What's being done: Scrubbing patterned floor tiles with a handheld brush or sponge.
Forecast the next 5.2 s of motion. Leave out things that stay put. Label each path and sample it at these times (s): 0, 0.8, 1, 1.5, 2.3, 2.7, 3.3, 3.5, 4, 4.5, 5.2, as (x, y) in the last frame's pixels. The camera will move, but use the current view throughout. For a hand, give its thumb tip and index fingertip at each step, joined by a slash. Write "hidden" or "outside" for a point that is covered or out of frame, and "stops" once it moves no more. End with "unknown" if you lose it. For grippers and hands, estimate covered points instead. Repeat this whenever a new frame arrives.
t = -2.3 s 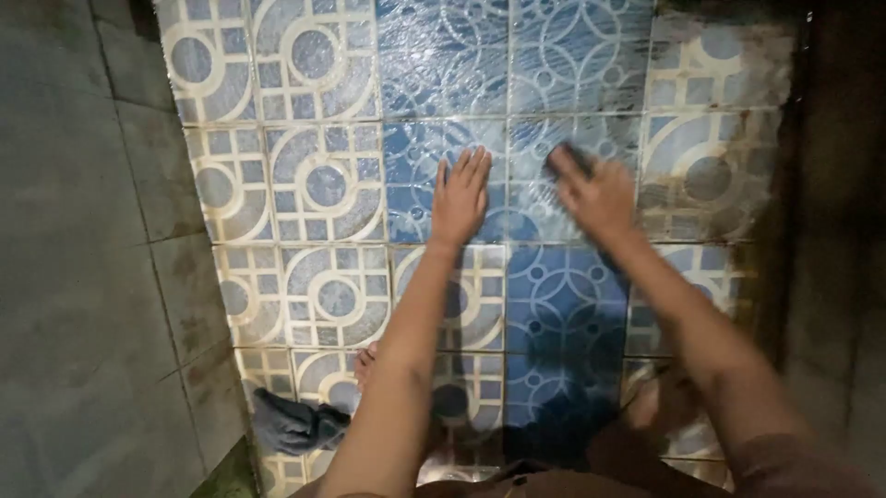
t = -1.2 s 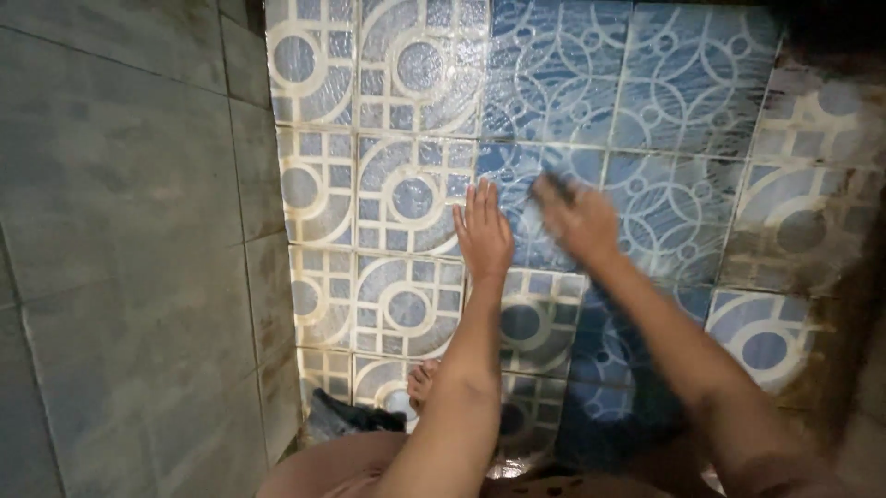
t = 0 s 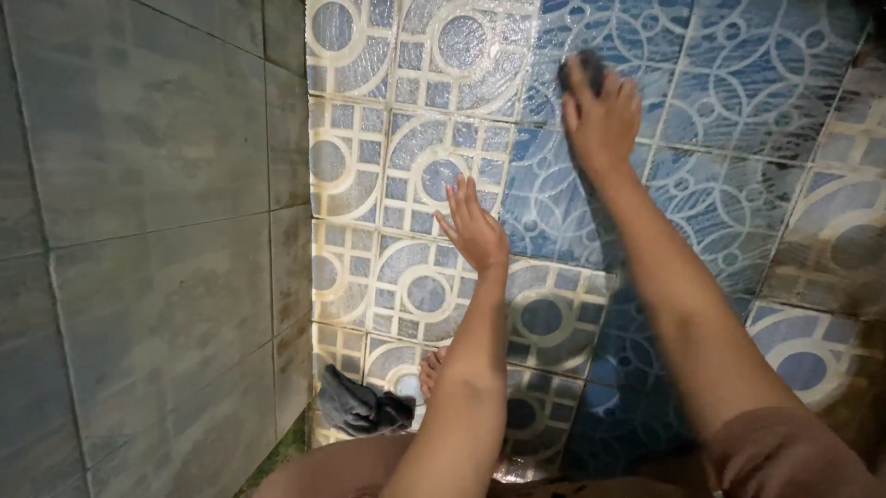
black handheld scrub brush: (586, 75) (517, 201) (515, 159) (532, 185) (504, 179) (701, 128) (588, 140) (531, 239) (520, 235) (589, 192) (595, 234)
left hand: (476, 209)/(471, 179) (476, 206)/(472, 178) (476, 207)/(472, 178) (477, 202)/(474, 177) (478, 205)/(472, 177) (480, 206)/(471, 175) (475, 213)/(478, 178) (476, 216)/(489, 181) (475, 213)/(488, 177) (492, 196)/(487, 175) (543, 187)/(521, 160)
right hand: (567, 97)/(567, 61) (511, 209)/(493, 189) (507, 180)/(493, 156) (523, 205)/(508, 188) (501, 198)/(482, 182) (668, 144)/(688, 109) (571, 168)/(567, 140) (526, 258)/(511, 241) (517, 254)/(500, 236) (579, 197)/(585, 187) (599, 241)/(599, 221)

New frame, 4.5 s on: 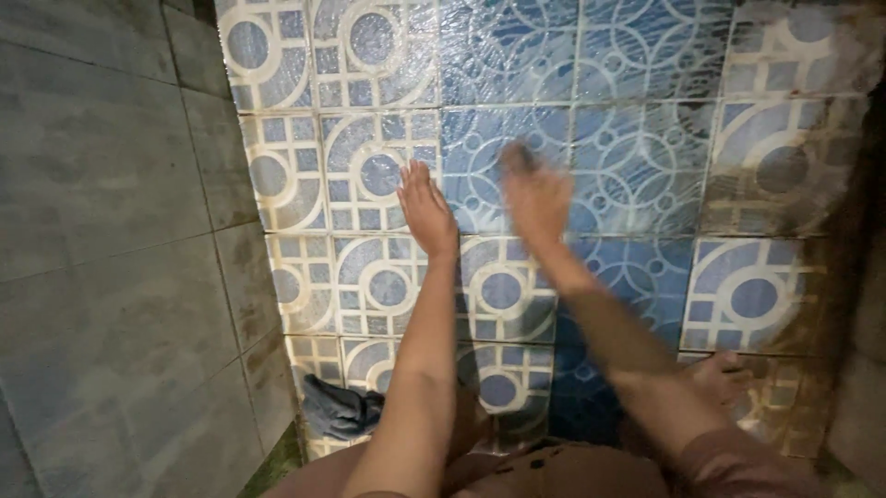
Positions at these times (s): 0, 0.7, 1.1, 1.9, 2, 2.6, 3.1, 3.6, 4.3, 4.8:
black handheld scrub brush: (519, 163) (534, 204) (650, 163) (611, 186) (698, 141) (641, 78) (556, 114) (539, 95) outside (661, 86)
left hand: (431, 183)/(423, 165) (475, 167)/(449, 144) (517, 169)/(500, 139) (528, 168)/(514, 138) (528, 166)/(515, 136) (524, 163)/(510, 134) (524, 165)/(511, 135) (523, 161)/(511, 130) (527, 162)/(519, 140) (530, 157)/(520, 128)
right hand: (511, 170)/(514, 160) (539, 209)/(534, 190) (617, 180)/(633, 149) (606, 191)/(613, 173) (677, 153)/(693, 152) (640, 50)/(618, 96) (542, 135)/(532, 102) (526, 119)/(526, 90) (447, 30)/outside (653, 107)/(663, 99)

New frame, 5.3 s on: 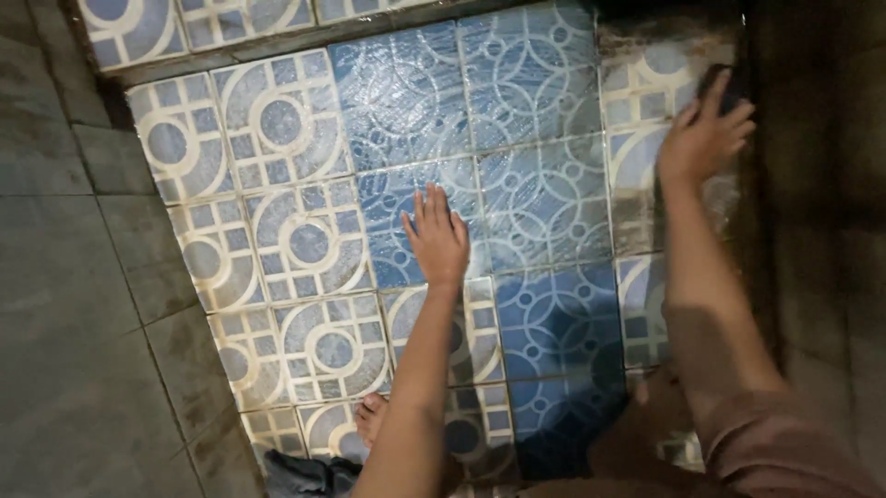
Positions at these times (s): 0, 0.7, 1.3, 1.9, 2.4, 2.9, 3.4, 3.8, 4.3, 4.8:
black handheld scrub brush: (718, 90) (564, 110) (611, 79) (628, 161) (689, 179) (730, 196) (536, 146) (450, 204) (445, 108) (545, 27)
left hand: (455, 215)/(442, 188) (457, 213)/(441, 187) (457, 212)/(443, 186) (455, 217)/(440, 190) (458, 217)/(445, 189) (456, 224)/(450, 194) (447, 228)/(442, 199) (443, 230)/(433, 205) (455, 229)/(444, 201) (457, 228)/(445, 197)
right hand: (695, 105)/(725, 70) (571, 91)/(548, 139) (603, 84)/(649, 81) (635, 164)/(647, 139) (664, 189)/(691, 161) (707, 203)/(741, 176) (527, 161)/(535, 157) (455, 225)/(436, 208) (446, 91)/(443, 140) (525, 45)/(544, 9)

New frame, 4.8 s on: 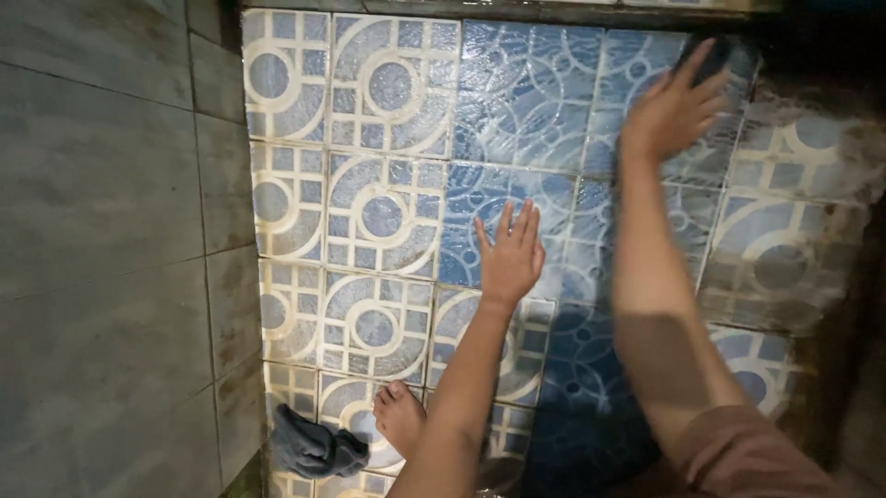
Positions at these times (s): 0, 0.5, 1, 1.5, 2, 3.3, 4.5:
black handheld scrub brush: (702, 61) (502, 45) (578, 225) (590, 196) (527, 145) (463, 214) (535, 248)
left hand: (540, 242)/(538, 209) (540, 240)/(538, 207) (535, 233)/(534, 203) (456, 246)/(447, 215) (440, 280)/(426, 253) (435, 282)/(423, 256) (465, 263)/(454, 236)
right hand: (671, 74)/(711, 42) (494, 29)/(495, 36) (568, 237)/(564, 216) (575, 212)/(579, 183) (517, 165)/(517, 132) (457, 234)/(454, 212) (522, 249)/(531, 252)

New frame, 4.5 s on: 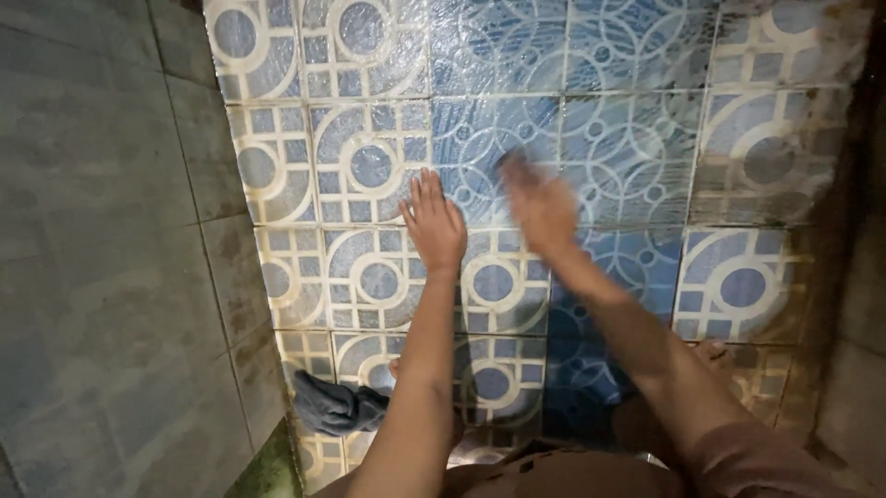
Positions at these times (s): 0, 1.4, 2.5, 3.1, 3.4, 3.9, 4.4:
black handheld scrub brush: (516, 172) (516, 200) (569, 168) (638, 158) (594, 128) (480, 151) (531, 111)
left hand: (448, 200)/(434, 173) (448, 195)/(435, 167) (448, 191)/(436, 164) (449, 192)/(437, 163) (450, 190)/(439, 158) (459, 177)/(447, 153) (462, 174)/(449, 151)
right hand: (502, 173)/(513, 179) (516, 218)/(498, 199) (566, 178)/(573, 151) (623, 171)/(634, 155) (583, 148)/(577, 128) (476, 179)/(463, 156) (533, 135)/(531, 114)

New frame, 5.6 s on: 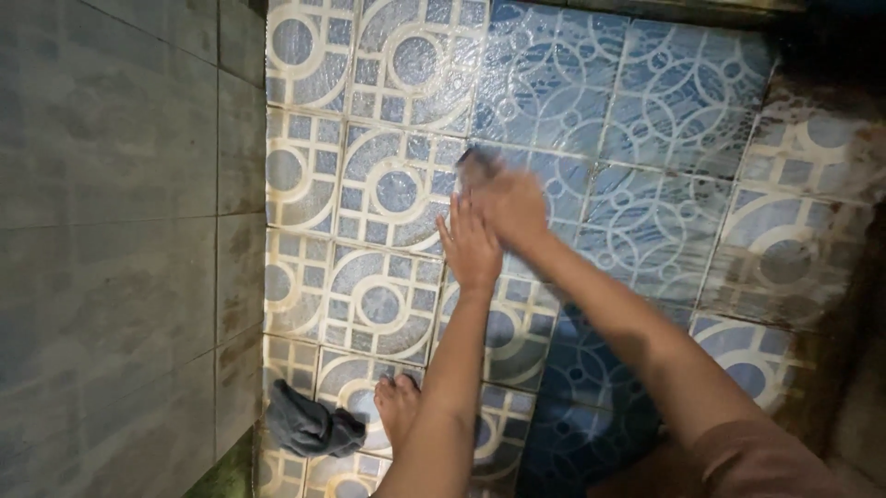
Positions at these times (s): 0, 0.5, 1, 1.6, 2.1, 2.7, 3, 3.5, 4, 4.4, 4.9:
black handheld scrub brush: (479, 169) (502, 150) (726, 177) (759, 213) (749, 166) (663, 122) (564, 151) (575, 128) (726, 207) (630, 229) (611, 246)
left hand: (488, 220)/(479, 205) (485, 222)/(472, 197) (489, 221)/(478, 195) (492, 221)/(484, 195) (493, 222)/(485, 193) (493, 225)/(486, 198) (492, 224)/(486, 197) (491, 222)/(485, 195) (493, 224)/(487, 196) (495, 220)/(492, 192) (546, 221)/(532, 191)
right hand: (493, 153)/(501, 123) (492, 172)/(481, 141) (704, 184)/(735, 160) (727, 217)/(768, 195) (725, 180)/(761, 147) (646, 139)/(659, 115) (547, 133)/(542, 146) (563, 150)/(557, 118) (712, 214)/(746, 214) (616, 248)/(618, 221) (597, 264)/(598, 239)

